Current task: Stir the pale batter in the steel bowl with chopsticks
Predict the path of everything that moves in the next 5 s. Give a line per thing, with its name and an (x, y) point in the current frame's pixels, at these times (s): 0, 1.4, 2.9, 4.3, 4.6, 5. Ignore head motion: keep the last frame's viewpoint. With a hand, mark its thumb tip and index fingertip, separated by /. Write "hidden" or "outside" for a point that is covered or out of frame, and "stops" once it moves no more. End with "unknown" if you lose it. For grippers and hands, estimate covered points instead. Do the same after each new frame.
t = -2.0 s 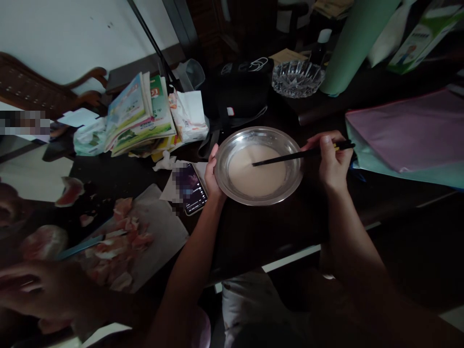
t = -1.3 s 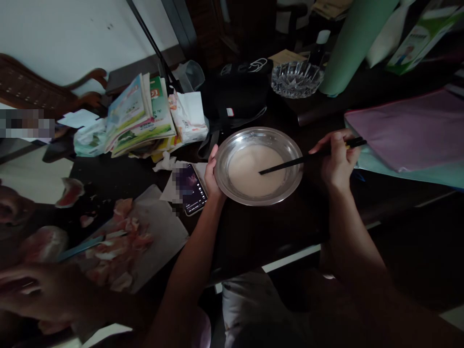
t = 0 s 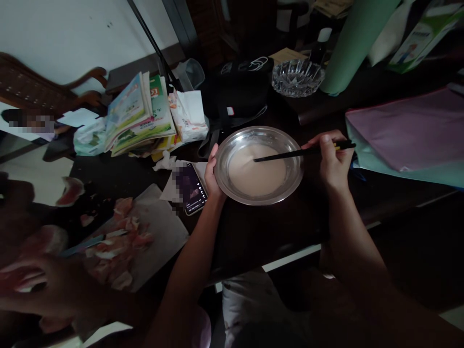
pair of black chopsticks: (304, 152) (299, 153) (304, 152) (299, 155) (307, 160) (313, 157)
right hand: (325, 134)/(314, 145) (317, 137)/(307, 146) (324, 134)/(314, 145) (316, 139)/(307, 148) (325, 135)/(315, 147) (334, 132)/(322, 146)

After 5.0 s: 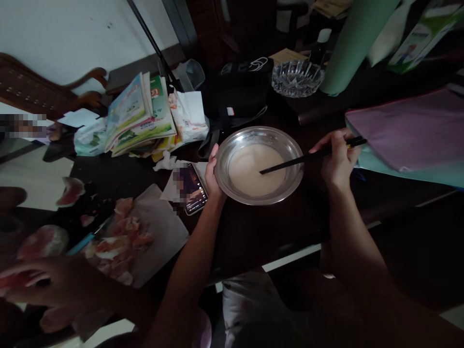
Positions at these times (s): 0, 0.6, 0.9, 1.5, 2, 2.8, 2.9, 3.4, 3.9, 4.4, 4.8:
pair of black chopsticks: (313, 157) (307, 158) (306, 154) (312, 157) (308, 160) (306, 154) (310, 159) (308, 159) (299, 160) stops
right hand: (334, 132)/(321, 146) (328, 135)/(316, 147) (326, 135)/(315, 146) (332, 133)/(320, 146) (327, 135)/(315, 148) (325, 135)/(314, 146) (327, 134)/(316, 147) (327, 133)/(315, 147) (318, 137)/(308, 148) stops

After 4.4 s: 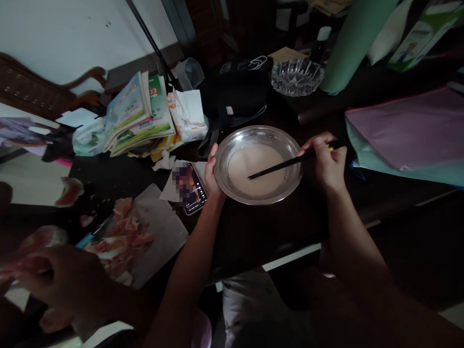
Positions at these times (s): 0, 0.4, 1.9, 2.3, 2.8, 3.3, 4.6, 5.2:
pair of black chopsticks: (298, 159) (300, 160) (304, 153) (302, 153) (309, 156) (307, 160) (298, 159) (296, 155)
right hand: (316, 137)/(307, 149) (319, 136)/(309, 147) (322, 134)/(311, 145) (319, 136)/(311, 147) (326, 132)/(316, 146) (323, 134)/(313, 147) (317, 136)/(308, 148) (314, 137)/(305, 147)

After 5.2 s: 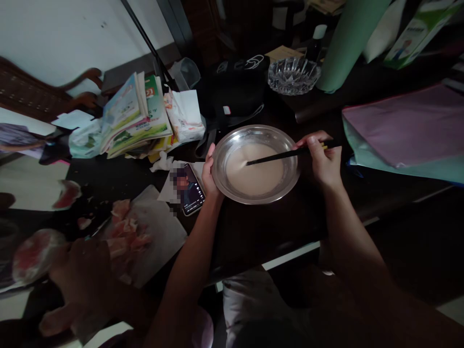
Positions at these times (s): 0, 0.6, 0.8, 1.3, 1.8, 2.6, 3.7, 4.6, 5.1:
pair of black chopsticks: (294, 154) (306, 155) (293, 156) (297, 152) (306, 153) (303, 152) (295, 152) (305, 153) (300, 157)
right hand: (311, 136)/(302, 146) (322, 131)/(311, 144) (309, 136)/(301, 147) (315, 133)/(306, 146) (322, 131)/(311, 144) (321, 131)/(310, 145) (313, 135)/(304, 145) (323, 131)/(312, 143) (317, 133)/(307, 144)

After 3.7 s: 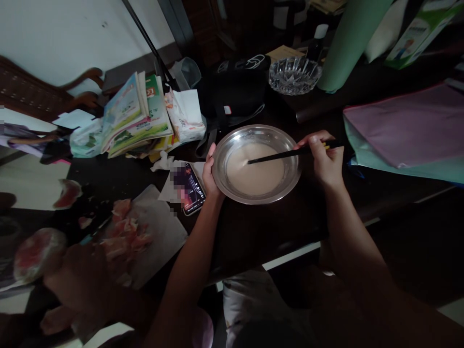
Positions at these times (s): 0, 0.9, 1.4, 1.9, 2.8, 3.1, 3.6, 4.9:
pair of black chopsticks: (296, 153) (306, 153) (301, 157) (294, 157) (297, 152) (294, 157) (298, 152) (307, 153)
right hand: (314, 135)/(305, 145) (324, 132)/(313, 143) (318, 133)/(308, 144) (312, 136)/(303, 145) (316, 134)/(308, 145) (314, 135)/(305, 145) (316, 134)/(307, 144) (324, 131)/(314, 143)

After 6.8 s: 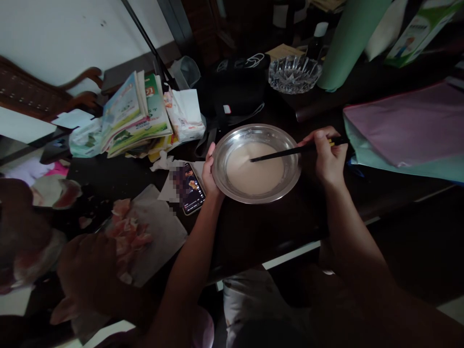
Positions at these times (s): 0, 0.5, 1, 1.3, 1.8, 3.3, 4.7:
pair of black chopsticks: (299, 150) (308, 154) (301, 156) (306, 154) (297, 156) (304, 155) (301, 151)

